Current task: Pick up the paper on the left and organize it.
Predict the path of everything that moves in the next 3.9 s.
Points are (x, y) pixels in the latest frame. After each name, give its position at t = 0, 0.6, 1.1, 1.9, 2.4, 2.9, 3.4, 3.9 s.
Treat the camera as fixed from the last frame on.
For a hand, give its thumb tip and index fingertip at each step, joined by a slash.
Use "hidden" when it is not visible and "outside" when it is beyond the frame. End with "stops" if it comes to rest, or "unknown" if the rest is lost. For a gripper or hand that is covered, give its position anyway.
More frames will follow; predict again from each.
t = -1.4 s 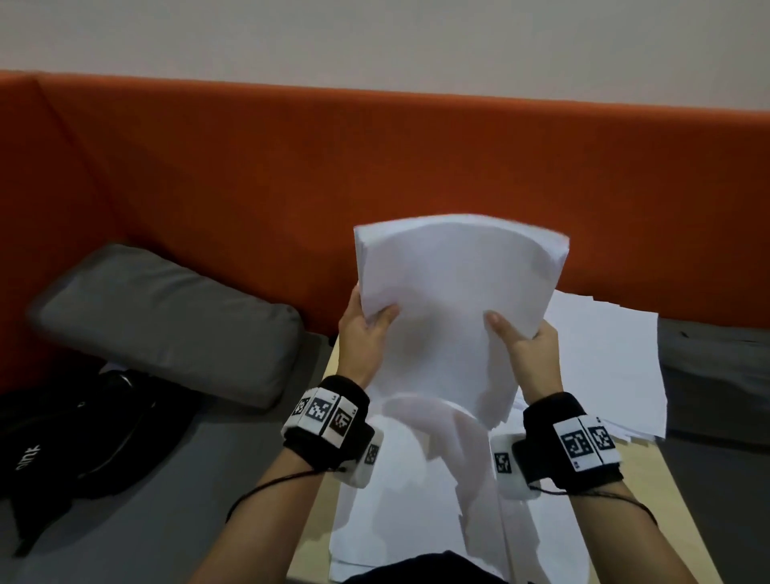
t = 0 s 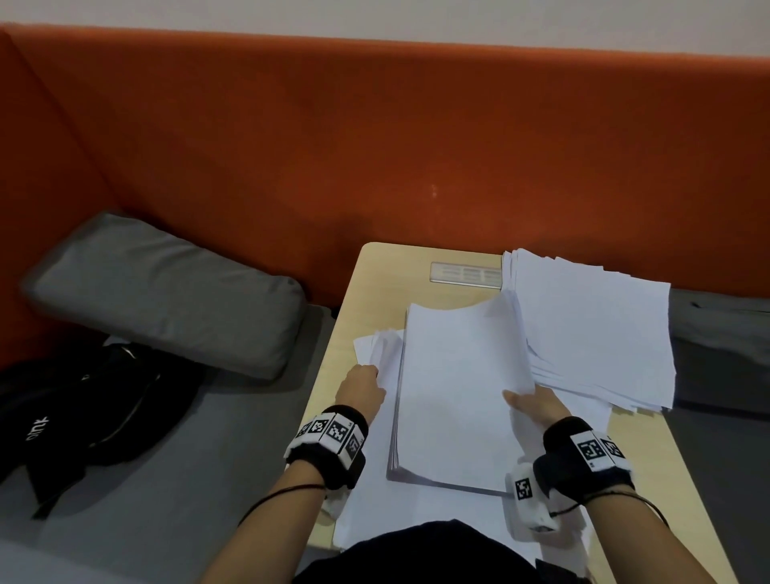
stack of white paper: (457, 395) (443, 390) (442, 381) (451, 317) (458, 321) (451, 323) (446, 319) (450, 305)
left hand: (375, 385)/(371, 383) (362, 351)/(359, 368) (395, 344)/(395, 328) (392, 263)/(358, 226) (387, 211)/(364, 212) (410, 283)/(372, 246) (400, 300)/(385, 279) (406, 276)/(382, 256)
right hand: (504, 396)/(513, 396) (484, 389)/(486, 387) (478, 376)/(486, 374) (500, 288)/(506, 287) (547, 232)/(530, 236) (565, 243)/(542, 229) (479, 329)/(493, 313) (491, 291)/(506, 279)

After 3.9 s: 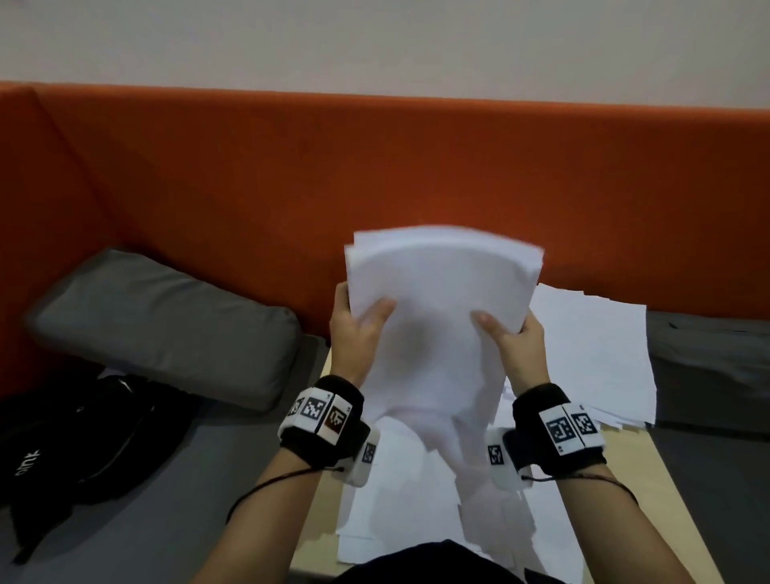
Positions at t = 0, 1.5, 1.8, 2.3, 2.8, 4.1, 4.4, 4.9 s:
stack of white paper: (436, 325) (428, 388) (408, 400) (425, 357) (431, 294) (438, 329) (438, 333) (439, 338)
left hand: (394, 299)/(372, 281) (355, 392)/(358, 385) (371, 368)/(352, 379) (386, 347)/(377, 318) (379, 287)/(368, 278) (369, 217)/(366, 233) (373, 228)/(367, 232) (375, 229)/(367, 233)
right hand: (473, 311)/(486, 301) (469, 372)/(472, 371) (446, 381)/(457, 364) (462, 348)/(466, 341) (472, 294)/(474, 295) (521, 234)/(500, 271) (522, 241)/(500, 252) (520, 255)/(512, 273)

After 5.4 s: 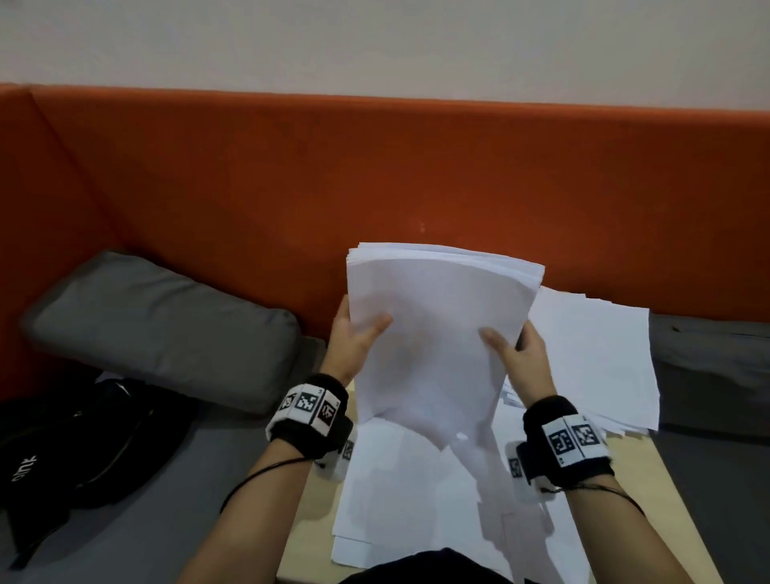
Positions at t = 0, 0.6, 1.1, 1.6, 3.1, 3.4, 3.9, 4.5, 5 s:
stack of white paper: (436, 340) (435, 330) (480, 357) (477, 362) (438, 336) (447, 336) (467, 439) (452, 449) (456, 387)
left hand: (392, 313)/(372, 291) (389, 357)/(378, 339) (384, 423)/(373, 411) (362, 399)/(360, 399) (380, 306)/(369, 290) (386, 329)/(373, 316) (382, 397)/(375, 396) (381, 410)/(387, 412) (419, 342)/(416, 324)
right hand: (478, 325)/(491, 311) (470, 349)/(473, 344) (523, 359)/(524, 354) (520, 363)/(520, 356) (476, 321)/(484, 316) (488, 314)/(491, 313) (510, 399)/(518, 404) (493, 404)/(494, 404) (498, 348)/(512, 352)

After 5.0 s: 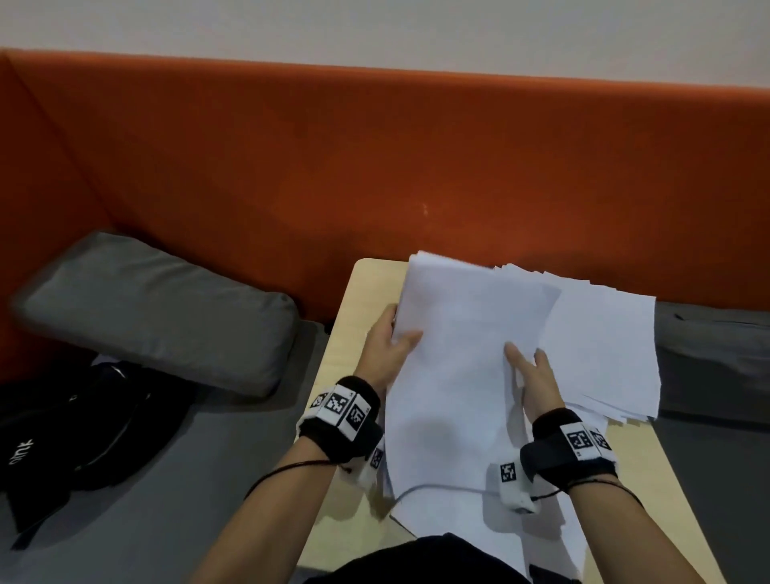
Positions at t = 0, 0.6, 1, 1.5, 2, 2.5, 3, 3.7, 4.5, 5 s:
stack of white paper: (460, 376) (451, 328) (449, 319) (446, 304) (481, 348) (478, 399) (471, 400) (438, 375) (455, 286) (443, 267)
loose white paper sheet: hidden (415, 409) (415, 409) (415, 409) (415, 409) (398, 349) (400, 344) hidden hidden hidden
left hand: (423, 330)/(420, 311) (398, 287)/(381, 276) (393, 311)/(384, 296) (385, 319)/(378, 301) (380, 316)/(379, 308) (395, 375)/(378, 370) (383, 360)/(373, 360) (410, 356)/(399, 345) (402, 278)/(400, 255) (383, 281)/(375, 261)
right hand: (503, 336)/(516, 339) (490, 321)/(497, 314) (477, 337)/(481, 332) (477, 325)/(484, 319) (526, 324)/(530, 322) (521, 367)/(527, 374) (511, 368)/(517, 375) (474, 352)/(486, 341) (486, 296)/(489, 277) (473, 283)/(480, 282)

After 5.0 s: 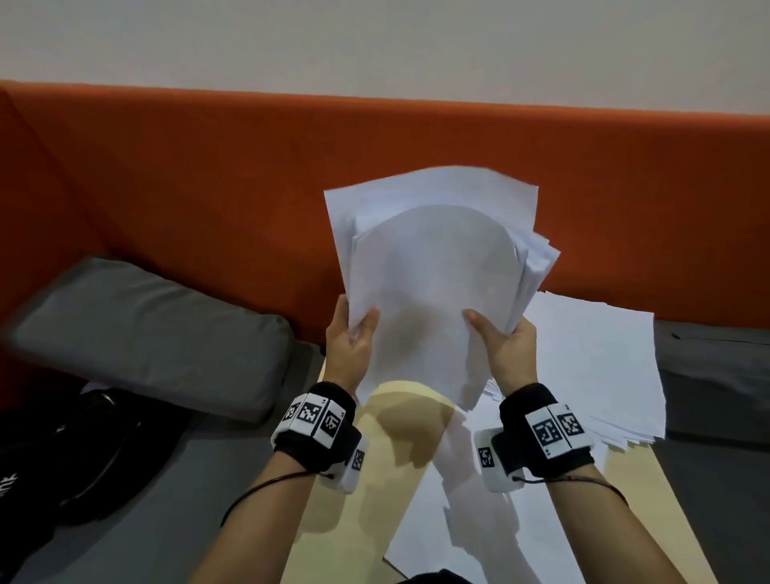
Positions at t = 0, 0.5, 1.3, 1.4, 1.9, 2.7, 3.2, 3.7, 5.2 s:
stack of white paper: (436, 295) (418, 321) (416, 334) (417, 336) (419, 350) (418, 344) (425, 345) (427, 352) (559, 422)
left hand: (375, 310)/(367, 290) (371, 275)/(355, 252) (343, 225)/(355, 254) (340, 223)/(351, 254) (339, 237)/(341, 266) (369, 333)/(357, 312) (378, 359)/(366, 340) (377, 372)/(370, 345) (463, 491)/(454, 486)
right hand: (466, 310)/(473, 310) (459, 304)/(461, 314) (504, 233)/(492, 292) (507, 231)/(509, 297) (503, 247)/(483, 266) (453, 347)/(461, 335) (453, 372)/(460, 364) (469, 364)/(477, 354) (616, 452)/(619, 438)

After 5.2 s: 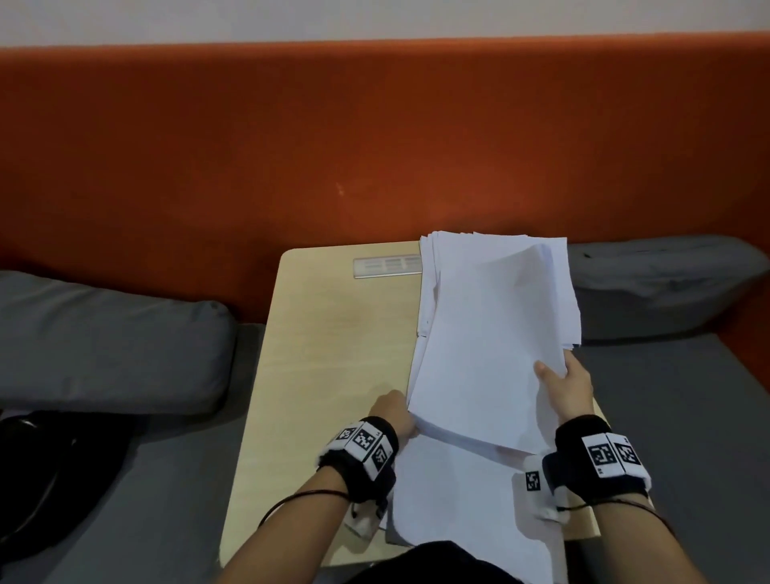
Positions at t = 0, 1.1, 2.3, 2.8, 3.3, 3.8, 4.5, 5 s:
stack of white paper: (491, 349) (381, 380) (393, 310) (399, 314) (470, 291) (466, 295) (372, 398) (382, 338)
loose white paper sheet: hidden (407, 474) (407, 474) (407, 474) (439, 469) (399, 441) hidden hidden
left hand: (412, 428)/(404, 425) (352, 365)/(337, 363) (337, 264)/(318, 248) (353, 319)/(345, 310) (407, 429)/(376, 389) (339, 399)/(337, 394) (337, 366)/(319, 379) (318, 325)/(315, 309)
right hand: (539, 364)/(541, 353) (429, 372)/(434, 357) (430, 289)/(437, 286) (439, 324)/(442, 315) (510, 303)/(515, 299) (506, 307)/(509, 301) (415, 383)/(433, 362) (420, 335)/(416, 329)

